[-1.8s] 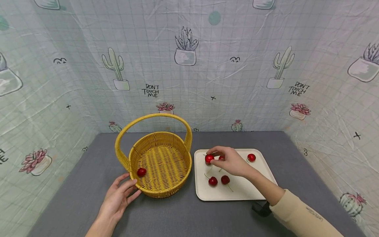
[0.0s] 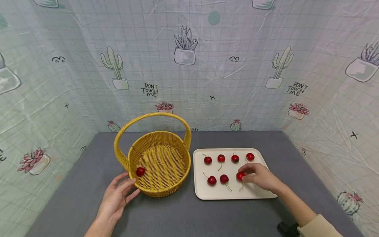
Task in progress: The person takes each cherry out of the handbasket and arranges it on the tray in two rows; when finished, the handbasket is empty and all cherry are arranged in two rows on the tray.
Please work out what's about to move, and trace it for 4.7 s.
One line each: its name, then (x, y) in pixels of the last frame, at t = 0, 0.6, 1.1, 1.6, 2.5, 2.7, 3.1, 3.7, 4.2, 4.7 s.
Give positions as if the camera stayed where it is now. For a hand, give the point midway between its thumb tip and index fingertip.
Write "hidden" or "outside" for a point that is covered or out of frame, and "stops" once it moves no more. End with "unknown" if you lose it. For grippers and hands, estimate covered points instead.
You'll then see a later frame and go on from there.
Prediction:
right hand: (238, 177) (239, 179) (239, 180) (234, 171) (194, 165) (185, 165) (173, 162) (153, 171) (144, 174) (142, 174)

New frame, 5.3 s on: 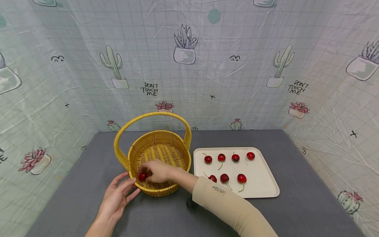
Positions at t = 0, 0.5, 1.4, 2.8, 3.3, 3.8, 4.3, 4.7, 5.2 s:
red cherry: (143, 176) (144, 178) (154, 167) (168, 158) (181, 158) (195, 157) (214, 160) (231, 161) (247, 166)
right hand: (141, 178) (141, 179) (151, 169) (163, 159) (179, 160) (193, 160) (211, 161) (229, 162) (244, 167)

